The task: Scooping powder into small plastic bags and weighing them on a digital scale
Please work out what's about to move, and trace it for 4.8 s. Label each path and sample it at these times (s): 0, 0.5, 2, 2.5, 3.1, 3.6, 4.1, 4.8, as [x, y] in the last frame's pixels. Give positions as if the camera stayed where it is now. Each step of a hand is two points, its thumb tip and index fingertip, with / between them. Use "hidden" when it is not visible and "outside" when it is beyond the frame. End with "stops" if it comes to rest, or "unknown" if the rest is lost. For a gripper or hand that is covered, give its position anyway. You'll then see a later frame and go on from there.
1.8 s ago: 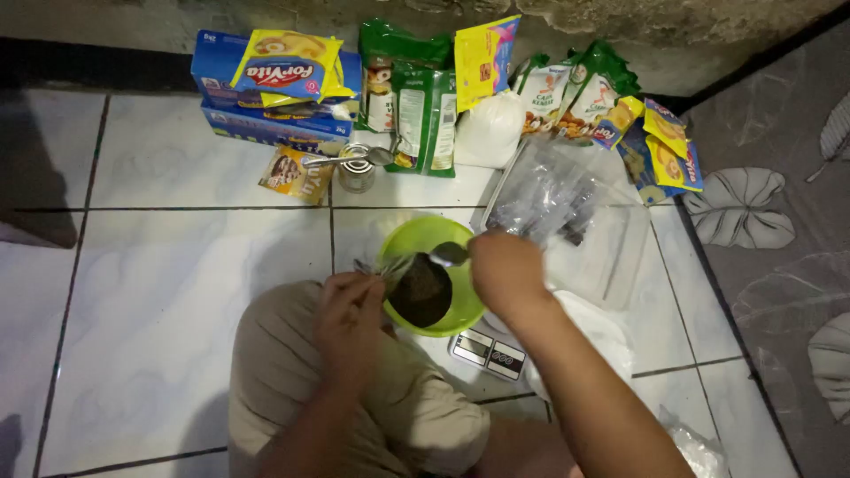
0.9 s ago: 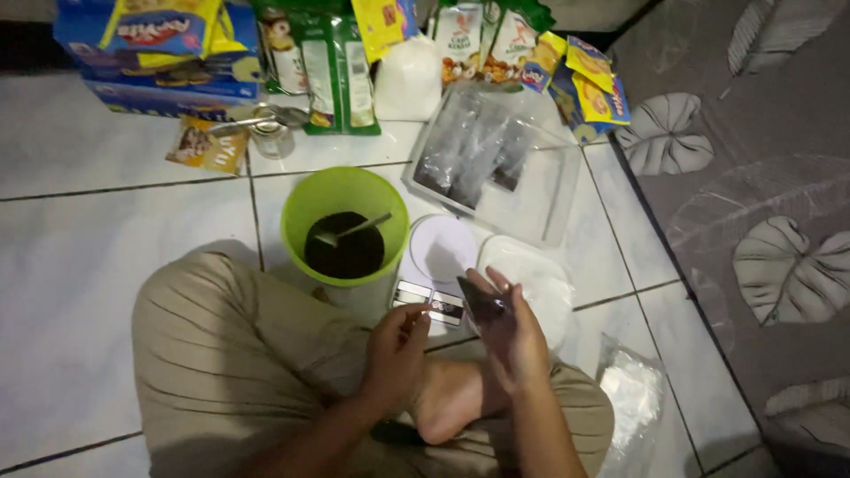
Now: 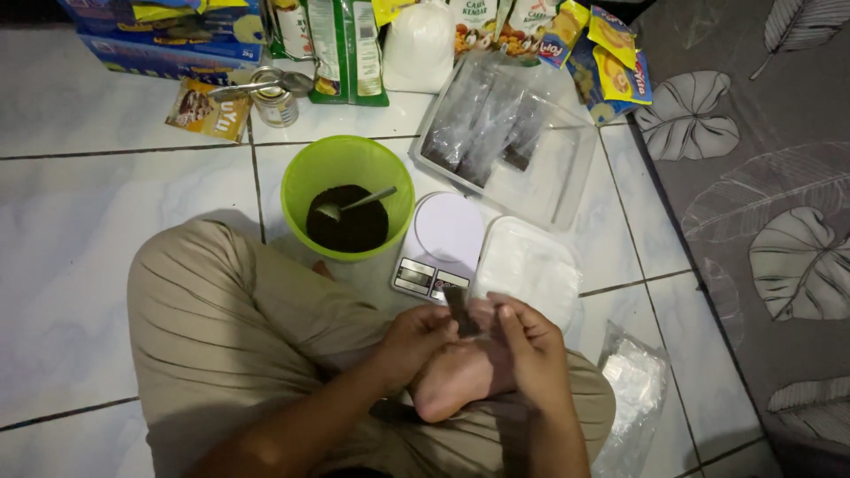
small clear plastic bag: [467, 311] [490, 278] [459, 235] [457, 235] [439, 266] [394, 232] stops
left hand: [457, 326]/[451, 327] [454, 349]/[467, 342] [460, 357]/[459, 347] [458, 357]/[458, 346] [428, 289]/[417, 252] [399, 256]/[408, 264] [389, 249]/[409, 277] [389, 251]/[406, 280]
right hand: [504, 310]/[488, 297] [514, 264]/[503, 261] [498, 227]/[500, 219] [479, 236]/[490, 216] [451, 232]/[445, 225] [388, 194]/[369, 188] [390, 196]/[373, 191] [395, 198]/[379, 194]

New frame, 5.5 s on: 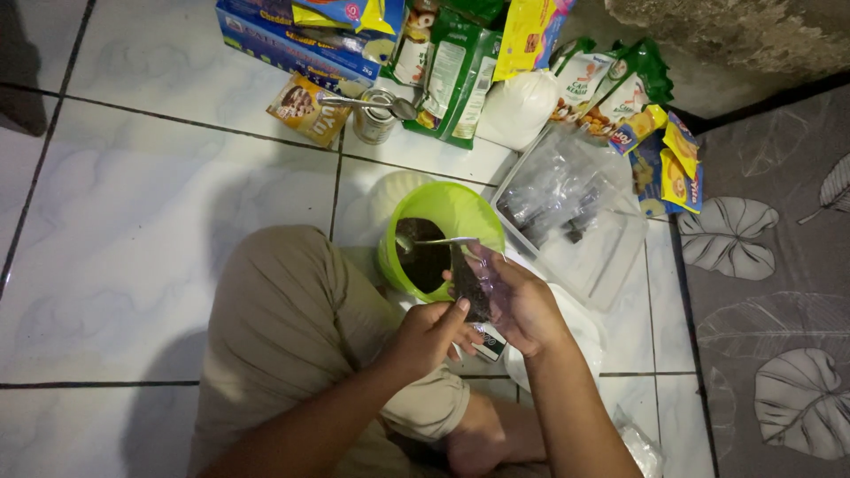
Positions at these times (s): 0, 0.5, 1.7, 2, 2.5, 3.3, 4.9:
small clear plastic bag: [475, 281] [484, 288] [535, 303] [512, 288] [513, 289] [512, 289] [579, 217]
left hand: [466, 301]/[474, 332] [469, 307]/[478, 324] [503, 422]/[491, 415] [497, 415]/[488, 411] stops
right hand: [493, 258]/[472, 244] [506, 262]/[484, 240] [562, 294]/[550, 293] [545, 280]/[533, 278] [561, 290]/[552, 286] [560, 291]/[551, 289] [587, 223]/[579, 221]

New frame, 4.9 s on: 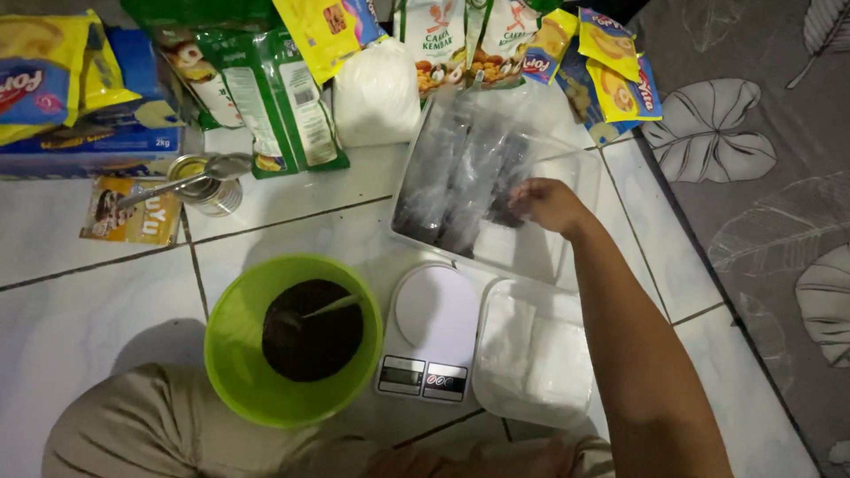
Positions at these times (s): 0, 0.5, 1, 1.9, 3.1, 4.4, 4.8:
small clear plastic bag: hidden hidden hidden [479, 418] [417, 430] [419, 451] [421, 450]
right hand: [519, 198]/[512, 198] [568, 209]/[568, 218] [536, 354]/[546, 355] [513, 439]/[494, 435] [427, 446]/[432, 412] [455, 446]/[438, 442] [448, 441]/[449, 465]

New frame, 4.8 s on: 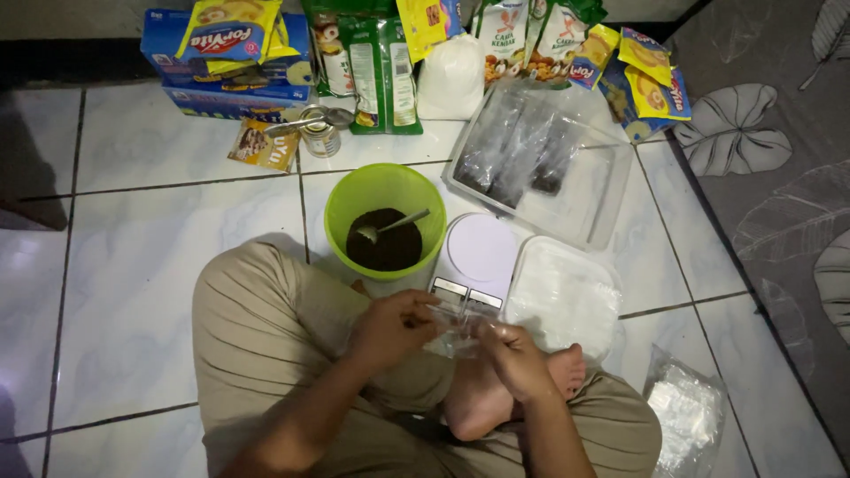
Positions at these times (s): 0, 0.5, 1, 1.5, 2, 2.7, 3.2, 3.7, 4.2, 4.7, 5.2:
metal scooping spoon: [393, 224] [393, 224] [393, 224] [381, 227] [411, 234] [397, 242] [398, 229] [433, 211] [421, 221] [387, 197] [391, 225]
small clear plastic bag: [460, 327] [463, 323] [460, 329] [312, 221] [322, 217] [325, 218] [340, 223] [354, 219] [368, 218] [353, 219] [346, 219]
left hand: [442, 326]/[438, 304] [451, 316]/[439, 317] [440, 316]/[446, 317] [293, 208]/[295, 213] [306, 206]/[306, 205] [312, 207]/[310, 203] [324, 222]/[319, 215] [342, 212]/[343, 203] [363, 211]/[362, 204] [330, 212]/[331, 208] [326, 223]/[322, 214]
right hand: [481, 325]/[480, 343] [479, 318]/[454, 322] [507, 319]/[471, 332] [396, 223]/[392, 218] [419, 229]/[426, 235] [384, 240]/[391, 243] [401, 226]/[398, 229] [448, 207]/[444, 213] [428, 218]/[428, 225] [415, 202]/[413, 212] [407, 220]/[412, 225]

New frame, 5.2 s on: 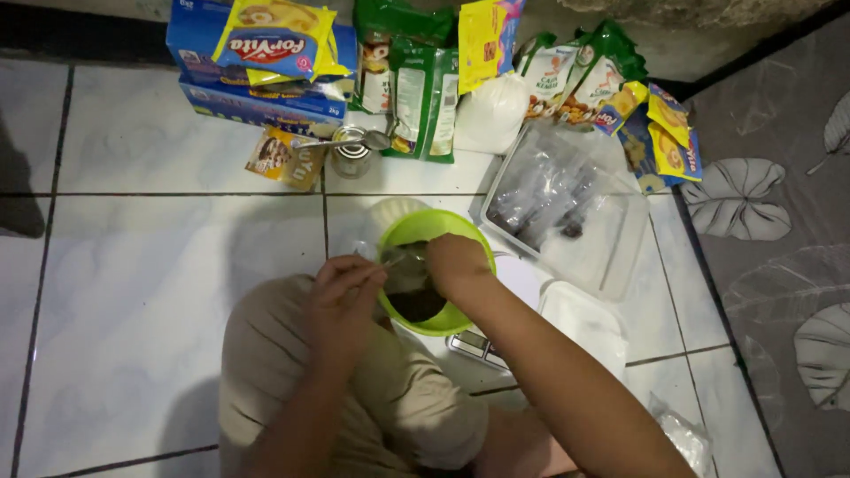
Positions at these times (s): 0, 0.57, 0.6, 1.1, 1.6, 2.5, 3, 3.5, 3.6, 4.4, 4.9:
metal scooping spoon: [422, 262] [434, 264] [435, 264] [446, 267] [482, 262] [464, 250] [429, 266] stops
small clear plastic bag: [402, 270] [398, 271] [399, 270] [414, 278] [424, 275] [410, 274] [461, 316] [533, 375] [534, 380] [524, 381] [520, 295]
left hand: [379, 272]/[377, 263] [380, 275]/[376, 265] [381, 275]/[375, 265] [389, 280]/[388, 271] [409, 279]/[408, 266] [388, 273]/[387, 265] [464, 321]/[465, 312] [489, 368]/[494, 361] [511, 386]/[517, 379] [511, 394]/[506, 376] [506, 389]/[507, 383]
right hand: [444, 262]/[445, 265] [418, 280]/[429, 274] [419, 279]/[431, 274] [464, 267]/[453, 268] [516, 263]/[503, 263] [494, 258]/[494, 268] [519, 304]/[471, 280] [571, 365]/[533, 343] [571, 376]/[528, 348] [573, 381]/[550, 365] [554, 288]/[540, 284]

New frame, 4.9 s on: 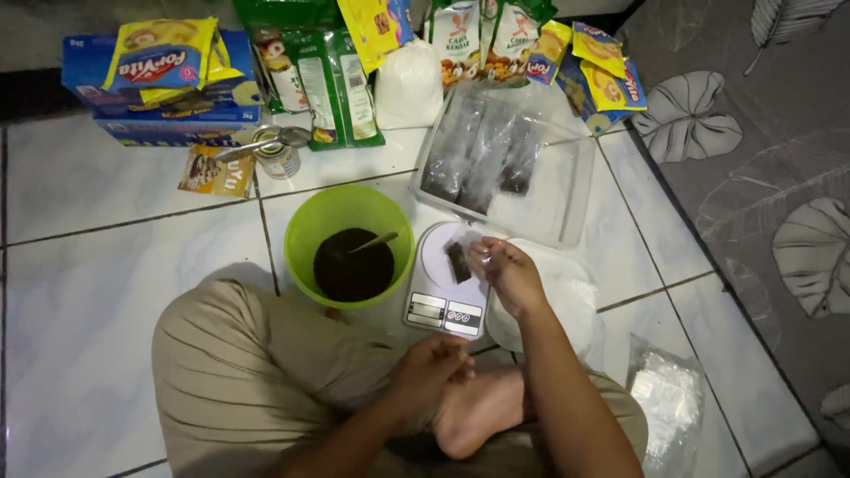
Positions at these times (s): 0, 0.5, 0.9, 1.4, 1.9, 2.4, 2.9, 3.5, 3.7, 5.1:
small clear plastic bag: [466, 258] [474, 254] [469, 256] [468, 256] [468, 256] [485, 261] [425, 315] [402, 273] stops
left hand: [463, 352]/[465, 346] [465, 348]/[467, 343] [483, 403]/[488, 383] [491, 418]/[506, 390] [489, 416]/[505, 389] [471, 393]/[478, 373] [422, 327]/[427, 320] [402, 299]/[421, 312] [395, 298]/[421, 307] [405, 295]/[429, 307]
right hand: [496, 244]/[484, 243] [511, 252]/[509, 243] [507, 254]/[511, 244] [506, 257]/[513, 246] [489, 258]/[492, 247] [516, 259]/[514, 259] [442, 281]/[435, 269] [397, 242]/[388, 246] [392, 241]/[379, 243] [387, 243]/[377, 235]

